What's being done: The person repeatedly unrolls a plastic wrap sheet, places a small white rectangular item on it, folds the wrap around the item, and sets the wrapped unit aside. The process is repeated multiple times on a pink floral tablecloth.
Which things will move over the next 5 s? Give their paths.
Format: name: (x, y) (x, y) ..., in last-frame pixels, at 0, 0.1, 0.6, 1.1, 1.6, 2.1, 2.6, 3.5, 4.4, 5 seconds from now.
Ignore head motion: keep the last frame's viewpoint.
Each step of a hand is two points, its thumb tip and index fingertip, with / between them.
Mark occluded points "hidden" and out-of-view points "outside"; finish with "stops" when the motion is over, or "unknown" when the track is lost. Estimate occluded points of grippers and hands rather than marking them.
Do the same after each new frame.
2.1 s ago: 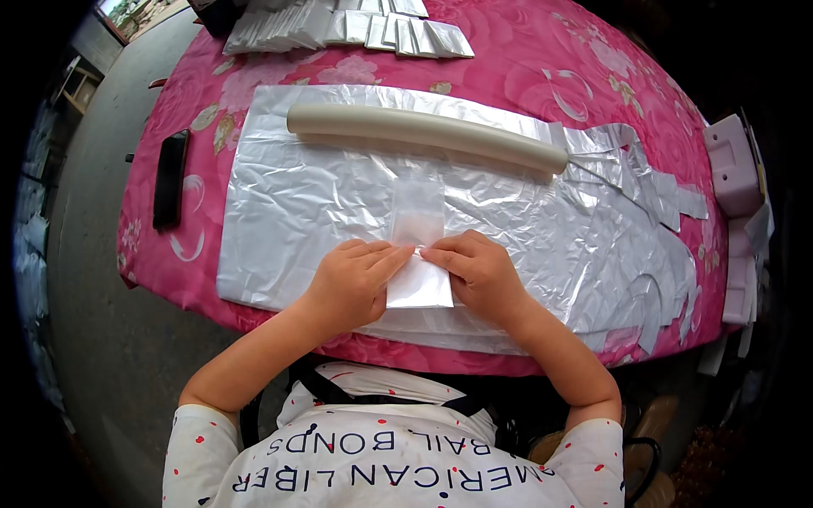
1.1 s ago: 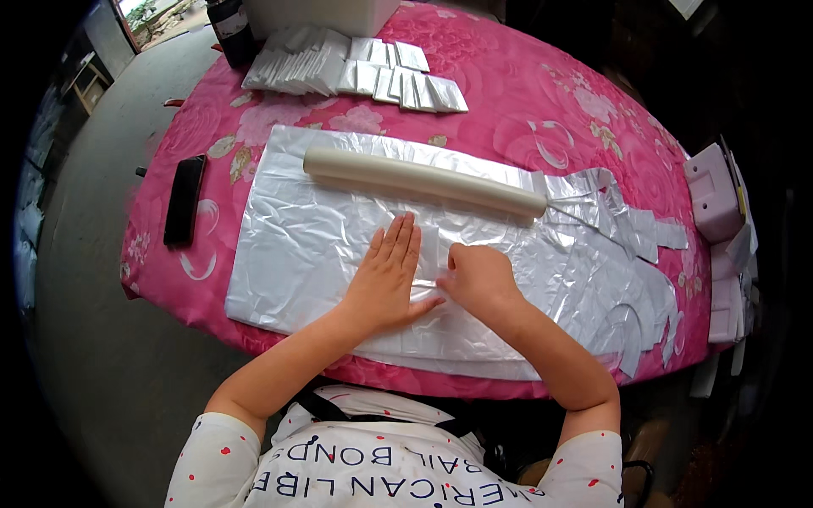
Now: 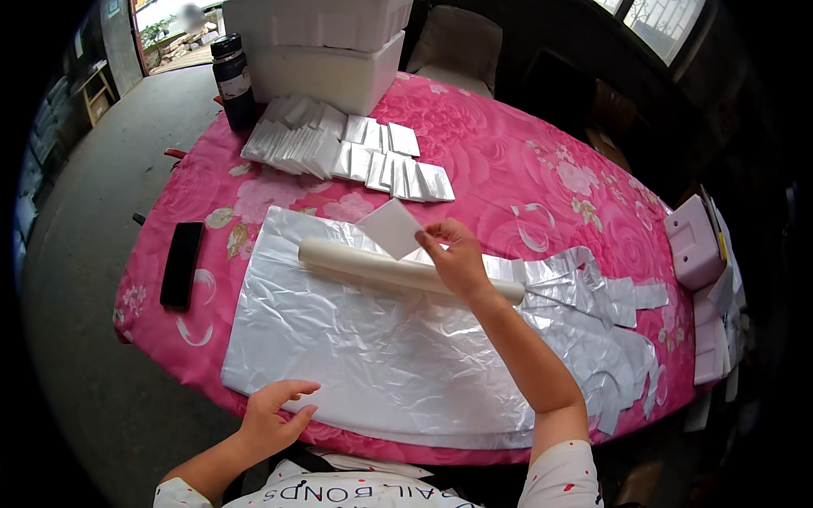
white plastic tube: (412, 274) (412, 274) (408, 275) (480, 361) (496, 375) (499, 377) (503, 380) (490, 380) (497, 380) (497, 380)
folded translucent plastic bag: (391, 229) (439, 175) (452, 182) stops
translucent plastic bag: (419, 340) (419, 340) (419, 340) (419, 340) (487, 350) (561, 387) (420, 342) (465, 346) (462, 338) (410, 336)
left hand: (315, 412)/(316, 388) (330, 415)/(331, 391) (353, 408)/(354, 374) (479, 414)/(490, 359) (499, 431)/(508, 390) (504, 427)/(513, 391) (334, 348)/(339, 333) (474, 386)/(480, 344) unknown
right hand: (417, 236)/(419, 231) (453, 182)/(453, 186) (456, 278)/(462, 255) (507, 393)/(512, 361) (620, 367)/(621, 360) (562, 398)/(562, 394) (479, 451)/(493, 430) (483, 439)/(489, 443) (674, 269)/(672, 254) (273, 348)/(273, 318)

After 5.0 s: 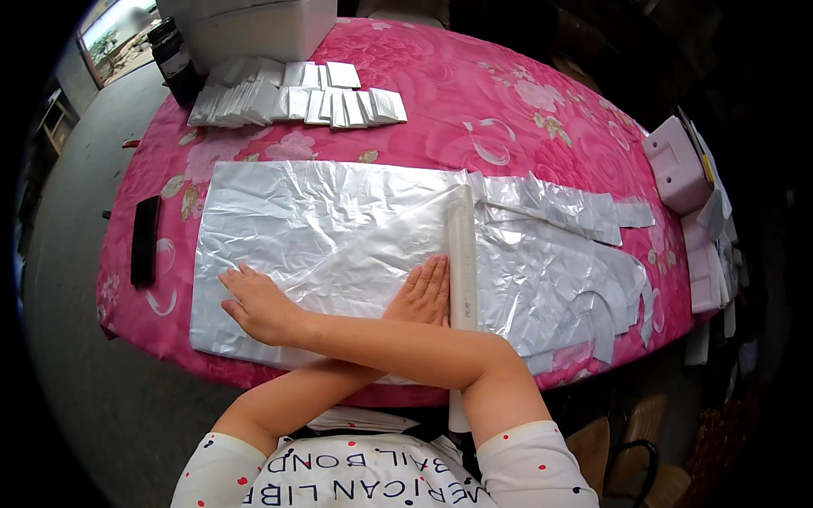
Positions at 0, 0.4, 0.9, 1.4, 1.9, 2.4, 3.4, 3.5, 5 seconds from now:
white plastic tube: (462, 305) (461, 306) (448, 308) (329, 302) (273, 295) (223, 292) (296, 285) (299, 285) (288, 363)
translucent plastic bag: (349, 264) (348, 268) (344, 270) (306, 269) (261, 268) (222, 258) (297, 253) (298, 251) (296, 330)
left hand: (444, 311)/(447, 268) (431, 269)/(440, 228) (426, 198)/(429, 200) (227, 304)/(230, 281) (220, 383)/(207, 351) (246, 407)/(236, 362) (281, 370)/(298, 360) (293, 378)/(299, 365) (258, 404)/(283, 416)
right hand: (224, 305)/(223, 276) (421, 311)/(418, 268) (456, 325)/(451, 282) (254, 368)/(241, 349) (268, 312)/(248, 272) (198, 271)/(218, 230) (259, 297)/(274, 271) (261, 293)/(277, 267) (347, 237)/(346, 246)

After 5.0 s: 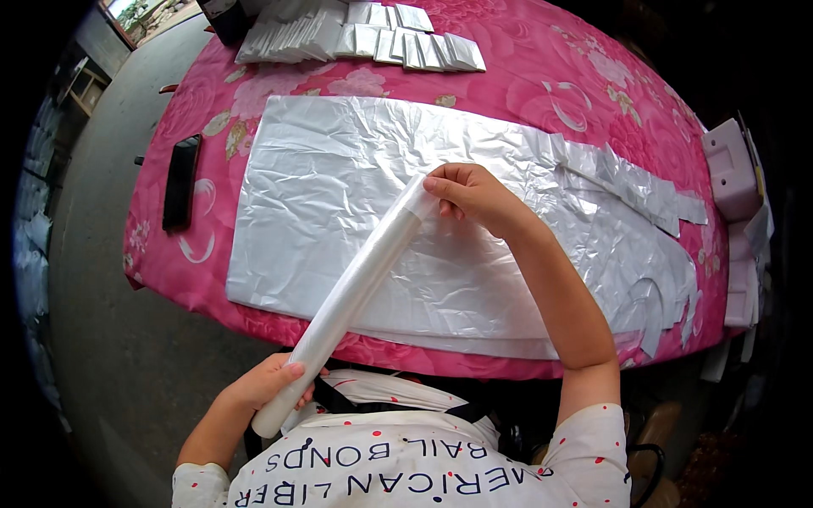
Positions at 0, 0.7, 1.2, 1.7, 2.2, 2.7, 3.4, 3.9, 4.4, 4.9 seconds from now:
white plastic tube: (338, 317) (317, 384) (396, 262) (400, 245) (518, 157) (424, 235) (410, 131) stops
translucent plastic bag: (360, 282) (483, 210) (427, 209) (418, 210) (409, 228) (410, 217) (411, 250) (409, 270) (411, 222) (414, 209)
left hand: (302, 364)/(324, 376) (268, 421)/(277, 407) (370, 290)/(376, 257) (393, 369)/(404, 305) (394, 371)/(417, 315) (406, 376)/(428, 336) (374, 351)/(405, 338) (381, 329)/(406, 306) (391, 242)/(383, 199) (417, 283)/(410, 226)
right hand: (427, 182)/(423, 193) (558, 143)/(557, 151) (476, 142)/(476, 150) (460, 187)/(462, 155) (550, 218)/(554, 179) (471, 252)/(451, 216) (437, 290)/(401, 262) (434, 296)/(413, 267) (430, 244)/(431, 248) (430, 250)/(440, 214)

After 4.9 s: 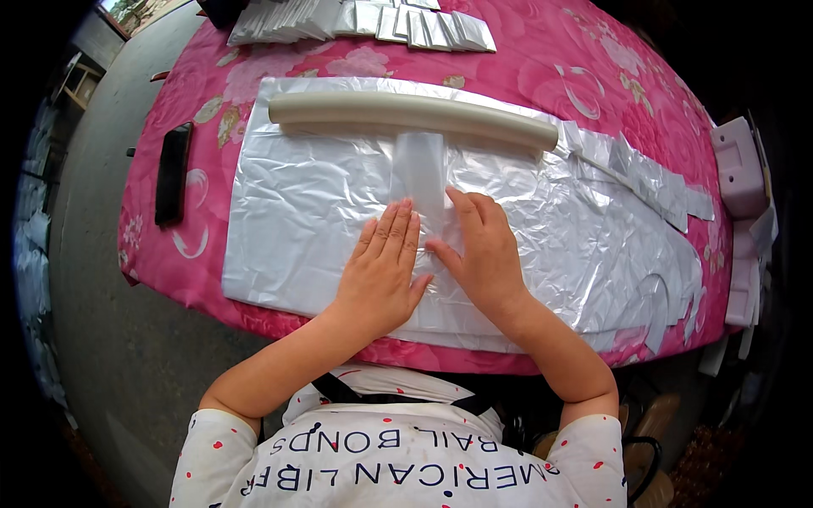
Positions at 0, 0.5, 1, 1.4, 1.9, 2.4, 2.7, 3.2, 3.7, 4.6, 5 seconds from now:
white plastic tube: (415, 113) (415, 113) (415, 113) (415, 113) (415, 113) (415, 113) (415, 113) (415, 113) (415, 113) (464, 214) (531, 254)
translucent plastic bag: (419, 197) (423, 198) (421, 225) (418, 212) (423, 215) (422, 215) (410, 200) (322, 345) (489, 28) (497, 32) (497, 32)
left hand: (422, 275)/(415, 215) (394, 240)/(416, 215) (390, 268)/(398, 227) (399, 224)/(370, 172) (447, 264)/(418, 185) (445, 269)/(406, 184) (355, 334)/(362, 307) (327, 349)/(325, 340) (322, 313)/(314, 284) (489, 300)/(494, 230) (542, 335)/(551, 279)
right hand: (437, 241)/(447, 203) (449, 229)/(429, 199) (443, 249)/(440, 246) (436, 211)/(446, 233) (435, 212)/(446, 235) (457, 238)/(470, 227) (368, 232)/(372, 175) (332, 329)/(321, 313) (494, 39)/(501, 44) (507, 293)/(504, 252) (634, 256)/(640, 234)

